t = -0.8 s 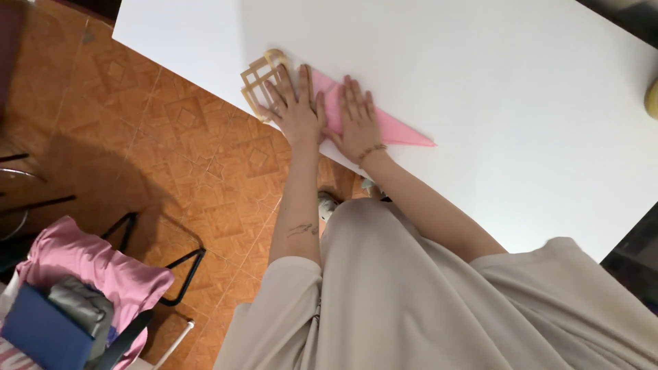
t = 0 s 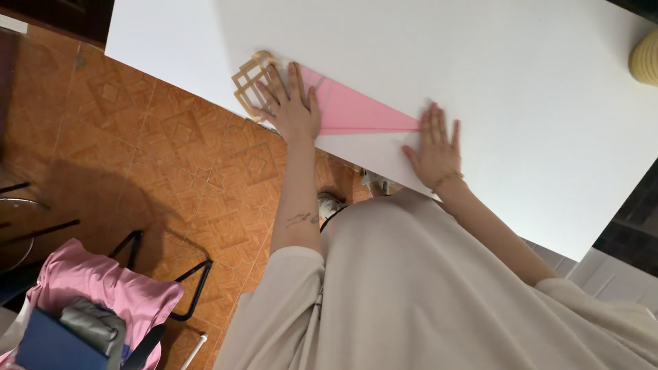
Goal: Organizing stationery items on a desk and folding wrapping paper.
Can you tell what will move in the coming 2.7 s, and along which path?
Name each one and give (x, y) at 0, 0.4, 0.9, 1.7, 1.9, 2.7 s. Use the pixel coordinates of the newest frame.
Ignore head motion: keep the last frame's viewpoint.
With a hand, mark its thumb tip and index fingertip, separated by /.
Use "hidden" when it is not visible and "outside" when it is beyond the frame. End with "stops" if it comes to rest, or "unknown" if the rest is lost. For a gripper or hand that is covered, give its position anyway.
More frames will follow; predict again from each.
pink folded wrapping paper with gold-edged top: (325, 105) (318, 122) (259, 132) (221, 220) (211, 219) (150, 180)
left hand: (310, 88)/(291, 64) (311, 108)/(290, 82) (257, 168)/(270, 149) (209, 229)/(214, 209) (205, 222)/(215, 211) (147, 185)/(155, 181)
right hand: (402, 147)/(425, 110) (388, 151)/(394, 143) (349, 169)/(350, 168) (308, 226)/(312, 229) (292, 226)/(294, 220) (241, 197)/(240, 181)

